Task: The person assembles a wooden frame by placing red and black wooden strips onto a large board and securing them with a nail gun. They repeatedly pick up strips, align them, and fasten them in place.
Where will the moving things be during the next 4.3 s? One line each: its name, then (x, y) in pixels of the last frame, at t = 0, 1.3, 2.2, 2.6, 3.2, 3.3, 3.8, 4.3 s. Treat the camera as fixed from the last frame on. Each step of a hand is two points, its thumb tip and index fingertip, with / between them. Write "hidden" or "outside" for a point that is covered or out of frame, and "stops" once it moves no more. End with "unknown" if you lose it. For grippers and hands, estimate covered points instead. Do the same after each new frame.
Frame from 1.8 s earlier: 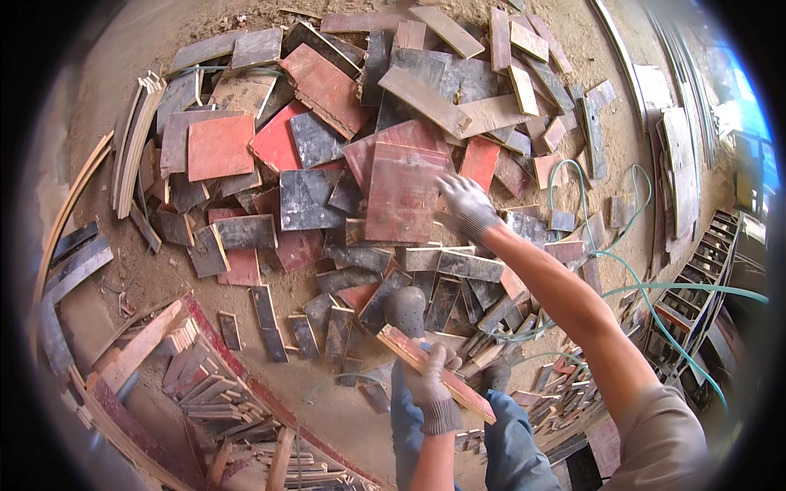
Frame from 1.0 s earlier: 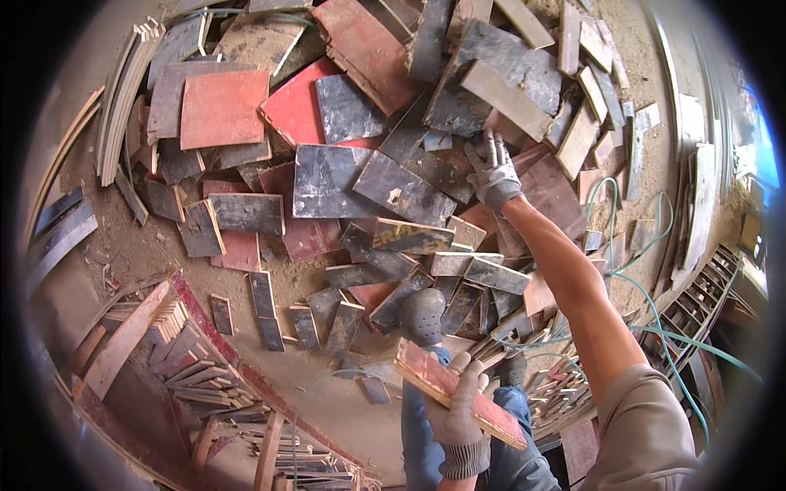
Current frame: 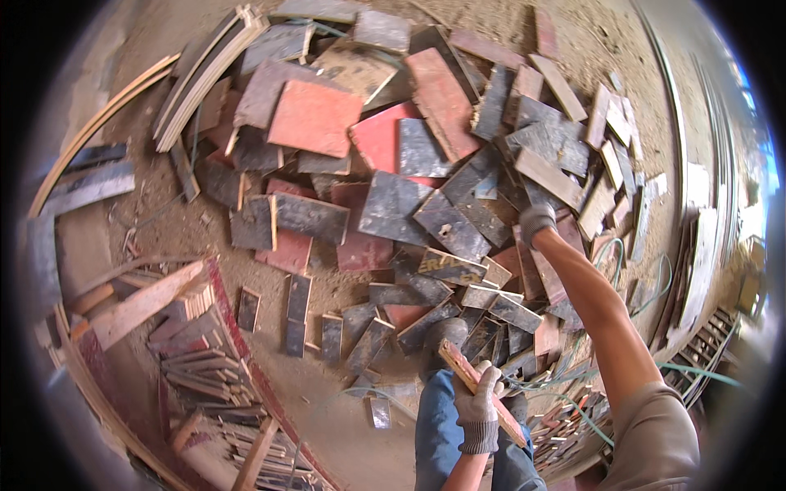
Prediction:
red wooden strip: (481, 393) outside outside (523, 470) (569, 316) (566, 305) (588, 288) (585, 277)
large mottled black board: (555, 135) (555, 135) (555, 135) (555, 135) (555, 135) (555, 135) (555, 135) (598, 192)
dark grey board: (526, 166) (530, 163) (530, 163) (530, 163) (530, 163) (531, 160) (567, 194) hidden
tan wooden plank: (549, 178) (549, 178) (549, 178) (549, 178) (549, 178) (546, 176) (588, 223) hidden
left hand: (490, 368)/(472, 363) (477, 473)/(476, 477) outside (537, 460)/(534, 446) (587, 322)/(563, 299) (587, 306)/(557, 289) (606, 289)/(584, 273) (605, 276)/(580, 264)
right hand: (521, 218)/(524, 217) outside outside (555, 471)/(551, 468) (564, 212)/(576, 188) (540, 193)/(559, 165) (581, 201)/(582, 189) (579, 192)/(580, 186)

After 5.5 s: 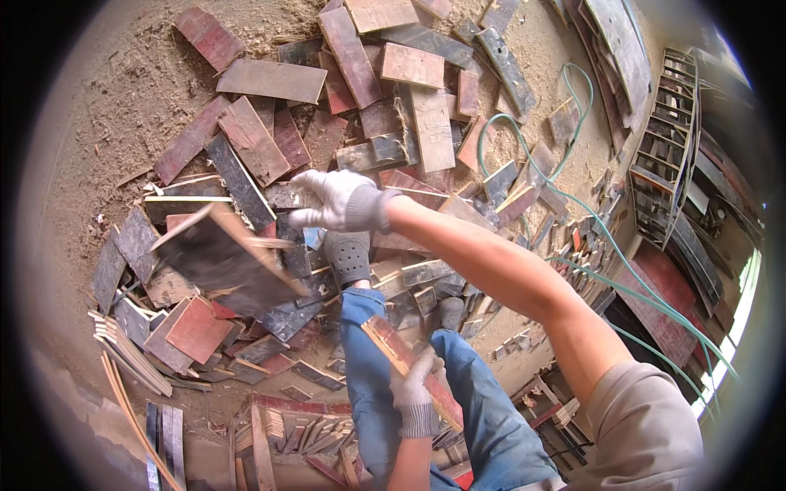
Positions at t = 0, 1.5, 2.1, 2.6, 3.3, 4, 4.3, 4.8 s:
red wooden strip: (414, 372) (399, 372) (426, 488) (519, 477) outside outside outside outside
large mottled black board: (228, 260) (165, 194) (165, 194) (165, 194) (165, 194) hidden hidden hidden
brown wooden pieces: hidden (364, 178) (538, 377) (568, 469) outside outside hidden hidden
left hand: (428, 354)/(412, 347) (427, 362)/(407, 341) (417, 452)/(408, 413) (523, 448)/(518, 440) outside outside outside outside
right hand: (300, 223)/(305, 182) (364, 174)/(360, 152) (555, 393)/(552, 366) (589, 469)/(573, 462) outside outside outside outside

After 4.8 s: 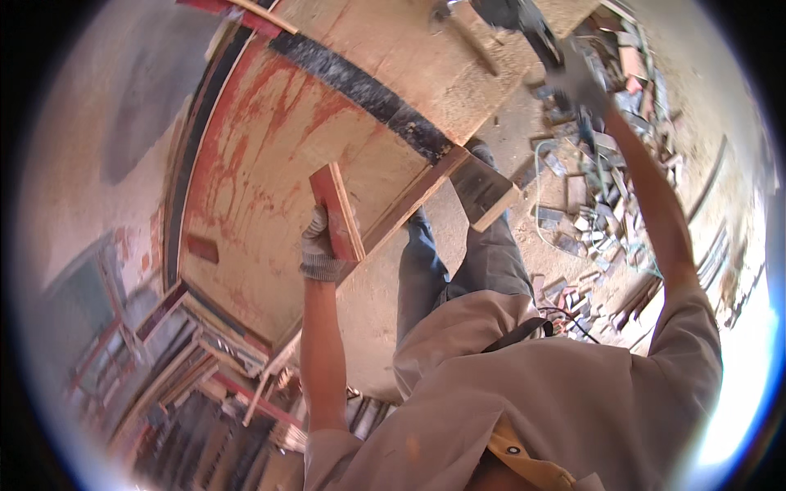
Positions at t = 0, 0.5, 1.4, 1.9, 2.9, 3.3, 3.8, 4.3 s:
red wooden strip: (336, 211) (409, 214) (424, 203) (425, 201) (410, 204) (410, 204) hidden hidden
black nail gun: (540, 43) (547, 304) (474, 252) (471, 255) (439, 269) (466, 310) (411, 366) (329, 385)
small red wooden block: (203, 249) (203, 249) (203, 249) (203, 249) (203, 249) (203, 249) (226, 261) (265, 357)
left hand: (311, 210)/(338, 203) (410, 207)/(406, 188) (417, 187)/(410, 174) (421, 207)/(405, 176) (401, 223)/(377, 222) (269, 241)/(234, 238) (234, 276)/(226, 257) (272, 355)/(276, 335)
right hand: (547, 71)/(550, 47) (530, 307)/(529, 321) (465, 260)/(472, 276) (462, 266)/(470, 281) (441, 278)/(445, 293) (468, 315)/(472, 329) (414, 374)/(415, 384) (328, 389)/(332, 396)

